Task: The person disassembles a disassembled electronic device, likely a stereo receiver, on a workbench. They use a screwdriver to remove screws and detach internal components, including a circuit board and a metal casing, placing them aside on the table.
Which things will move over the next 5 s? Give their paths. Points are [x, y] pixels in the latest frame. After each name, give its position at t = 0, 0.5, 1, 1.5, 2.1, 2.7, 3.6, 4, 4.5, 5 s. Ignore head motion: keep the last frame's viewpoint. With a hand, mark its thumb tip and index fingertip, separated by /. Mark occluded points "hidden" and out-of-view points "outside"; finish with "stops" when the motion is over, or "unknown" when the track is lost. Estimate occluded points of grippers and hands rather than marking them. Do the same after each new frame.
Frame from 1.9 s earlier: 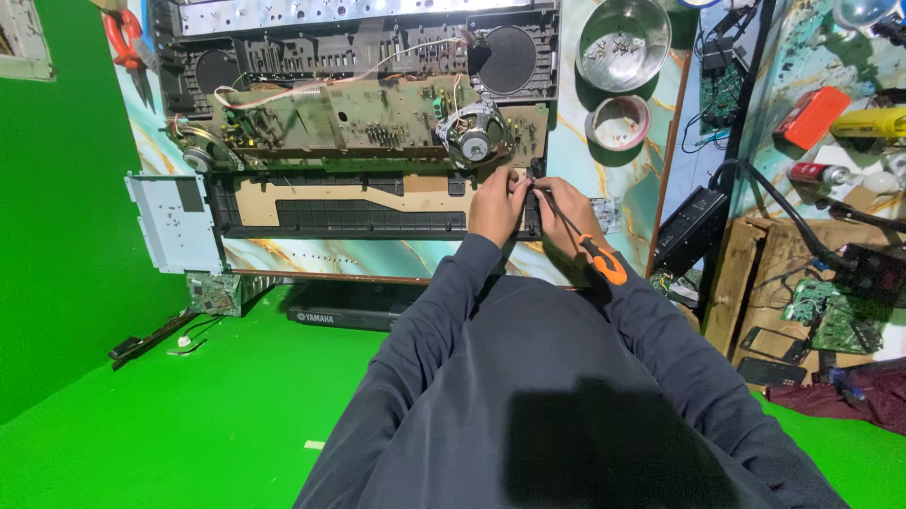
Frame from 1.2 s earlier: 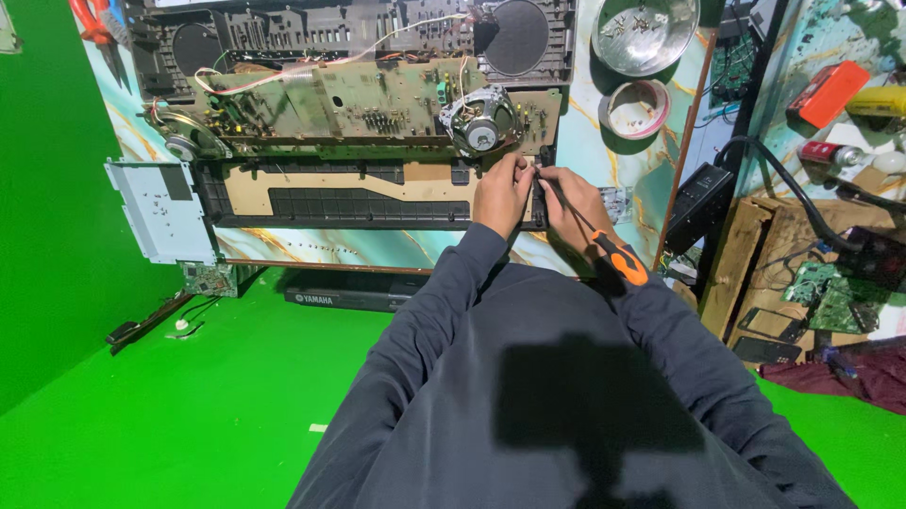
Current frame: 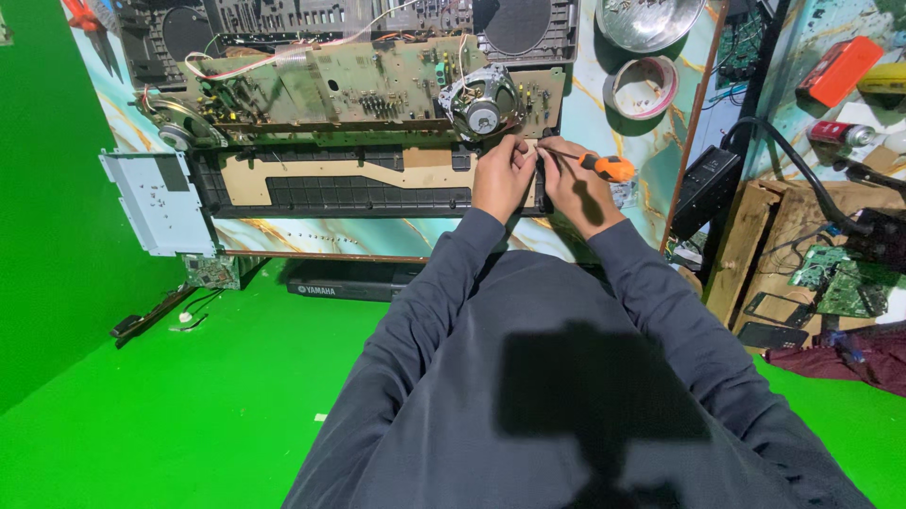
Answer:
orange and black screwdriver: [589, 163] [594, 170] [562, 186] [553, 197] [575, 194] [570, 206] [558, 223] [572, 210] [564, 204] [577, 181]
left hand: [534, 154]/[520, 152] [587, 205]/[588, 148] [560, 197]/[565, 164] [549, 195]/[559, 167] [560, 196]/[567, 172] [561, 195]/[567, 176] [557, 206]/[554, 180] [559, 202]/[560, 170] [569, 193]/[557, 162] [562, 198]/[575, 158]
right hand: [544, 153]/[543, 145] [545, 168]/[544, 147] [584, 190]/[589, 159] [549, 204]/[557, 181] [563, 206]/[591, 185] [575, 224]/[591, 213] [543, 238]/[557, 208] [558, 220]/[571, 192] [561, 217]/[574, 201] [567, 194]/[585, 170]

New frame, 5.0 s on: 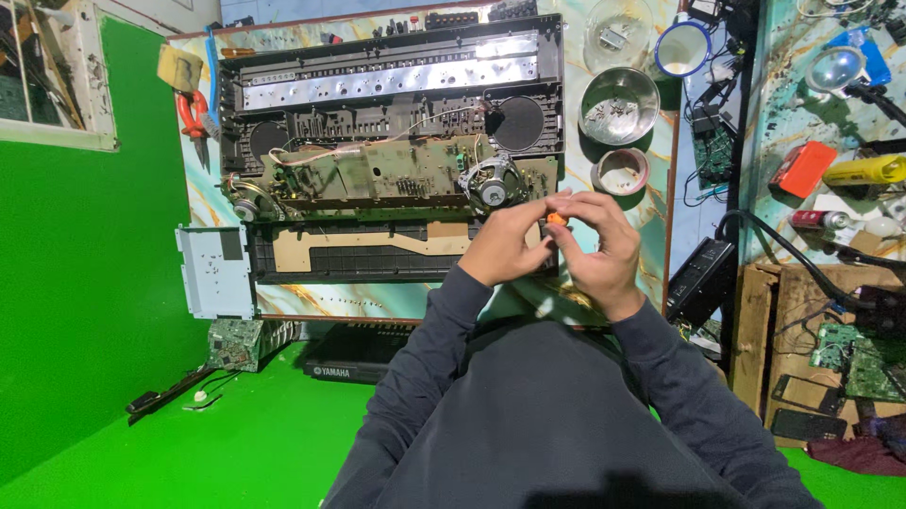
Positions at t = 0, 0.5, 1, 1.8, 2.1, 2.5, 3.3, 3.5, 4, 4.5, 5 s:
orange and black screwdriver: [556, 219] [549, 217] [555, 214] [561, 222] [554, 224] [561, 223] [589, 227] [597, 237] [618, 244] [616, 257] [620, 266]
left hand: [548, 239]/[555, 207] [548, 226]/[549, 201] [547, 222]/[555, 197] [550, 227]/[551, 202] [551, 229]/[556, 203] [555, 228]/[559, 202] [575, 247]/[560, 211] [530, 234]/[531, 220] [530, 243]/[526, 224] [530, 221]/[534, 209] [539, 223]/[533, 217]
right hand: [548, 224]/[558, 203] [553, 216]/[552, 201] [547, 224]/[554, 194] [553, 224]/[554, 204] [549, 231]/[558, 208] [554, 231]/[561, 204] [557, 242]/[550, 214] [550, 223]/[548, 215] [556, 225]/[553, 217] [556, 228]/[553, 221] [557, 233]/[555, 224]

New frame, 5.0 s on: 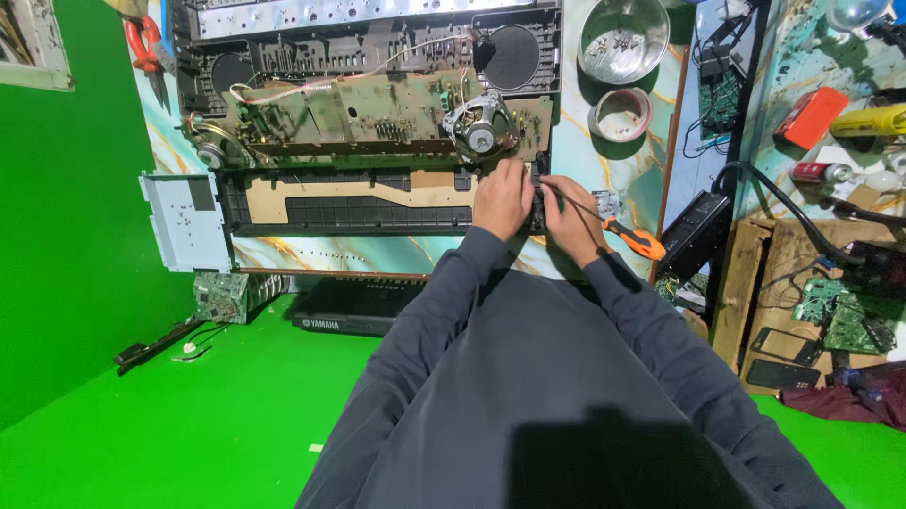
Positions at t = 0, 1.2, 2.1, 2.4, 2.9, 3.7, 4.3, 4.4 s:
orange and black screwdriver: [610, 225] [462, 217] [285, 232] [298, 240] [324, 243] [327, 250] [333, 244] [338, 246]
left hand: [528, 178]/[522, 171] [437, 294]/[438, 287] [295, 284]/[302, 281] [292, 278]/[311, 278] [316, 265]/[328, 256] [316, 269]/[324, 252] [319, 267]/[330, 255] [322, 267]/[334, 256]
right hand: [546, 189]/[545, 179] [431, 287]/[425, 264] [295, 300]/[291, 291] [307, 294]/[305, 283] [362, 276]/[361, 267] [370, 270]/[367, 260] [360, 274]/[358, 258] [359, 275]/[359, 258]

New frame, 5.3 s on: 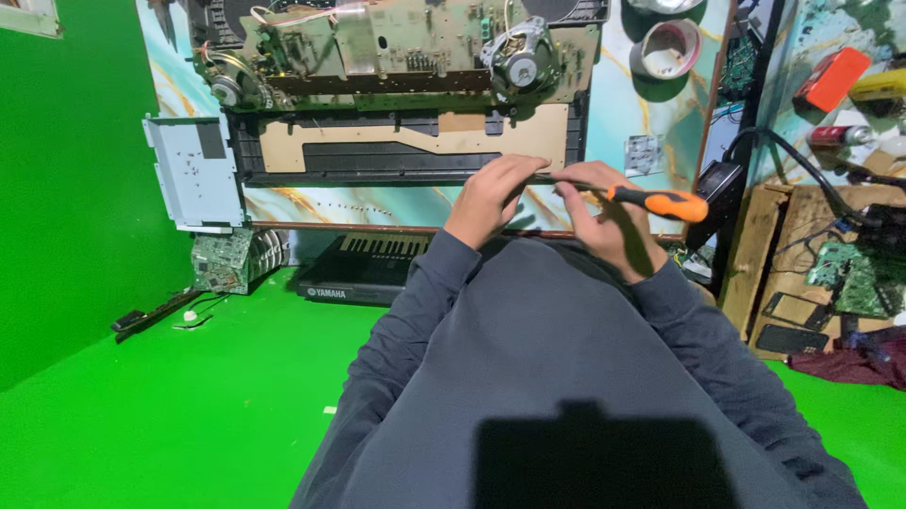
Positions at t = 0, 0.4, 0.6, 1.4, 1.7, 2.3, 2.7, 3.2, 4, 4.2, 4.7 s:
orange and black screwdriver: [619, 194] [644, 203] [617, 174] [598, 156] [583, 147] [548, 155] [551, 132] [547, 123] [537, 127] [543, 138] [547, 130]
left hand: [523, 189]/[544, 160] [537, 165]/[554, 128] [524, 144]/[510, 121] [523, 124]/[508, 113] [524, 121]/[509, 110] [536, 135]/[558, 94] [537, 130]/[562, 91] [543, 134]/[555, 97] [528, 143]/[543, 107] [533, 138]/[542, 114] [538, 134]/[545, 111]
right hand: [562, 187]/[556, 175] [553, 160]/[552, 147] [545, 134]/[545, 124] [538, 125]/[538, 116] [533, 118]/[534, 109] [520, 136]/[527, 128] [571, 114]/[563, 93] [536, 121]/[551, 90] [542, 130]/[545, 103] [540, 145]/[546, 112] [556, 147]/[557, 109]

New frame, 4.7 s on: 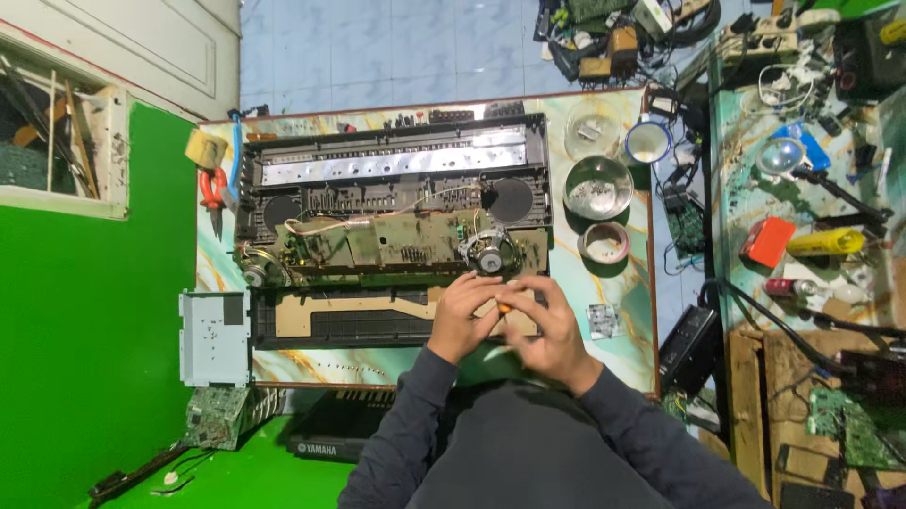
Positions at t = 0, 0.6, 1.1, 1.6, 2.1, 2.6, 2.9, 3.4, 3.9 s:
orange and black screwdriver: [504, 307] [508, 307] [502, 298] [499, 295] [502, 291] [507, 284] [507, 288] [505, 287] [511, 292]
left hand: [500, 305]/[504, 289] [513, 311]/[510, 290] [504, 310]/[506, 284] [502, 300]/[504, 278] [511, 294]/[503, 274] [505, 298]/[503, 272] [511, 297]/[505, 271] [504, 303]/[510, 268] [506, 300]/[507, 276]
right hand: [510, 323]/[505, 298] [507, 315]/[515, 300] [505, 306]/[505, 290] [504, 304]/[504, 288] [503, 298]/[503, 282] [509, 293]/[508, 274] [502, 299]/[509, 276] [507, 293]/[511, 279] [506, 300]/[512, 282]

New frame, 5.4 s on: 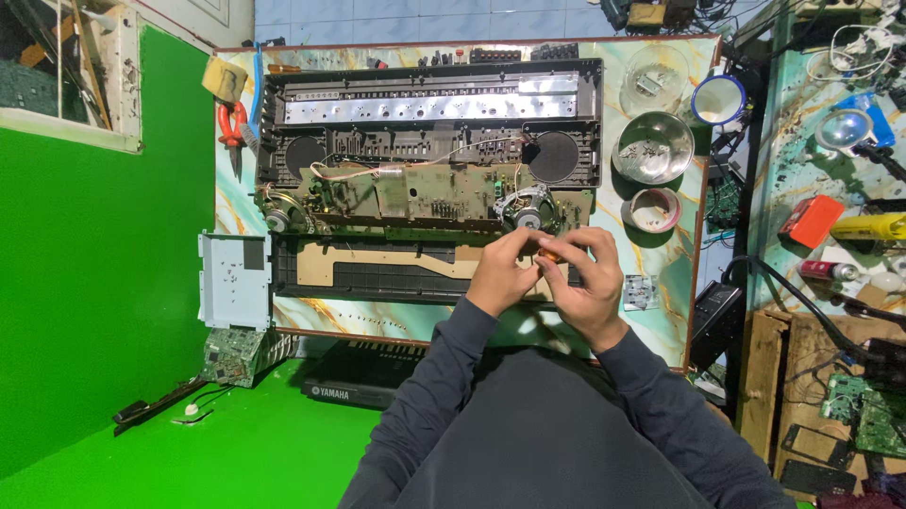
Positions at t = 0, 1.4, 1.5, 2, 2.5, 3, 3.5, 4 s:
orange and black screwdriver: [548, 254] [573, 273] [588, 290] [605, 278] [659, 272] [687, 310] [607, 328] [450, 347]
left hand: [548, 257]/[545, 237] [562, 267]/[563, 252] [588, 280]/[581, 267] [552, 318]/[549, 277] [533, 284]/[525, 261] [527, 310]/[534, 305] [458, 321]/[460, 321] [432, 394]/[435, 383]
right hand: [541, 260]/[548, 239] [550, 272]/[544, 253] [550, 270]/[543, 253] [552, 258]/[547, 249] [572, 270]/[566, 266] [575, 310]/[569, 305] [508, 330]/[502, 325] [419, 372]/[422, 351]

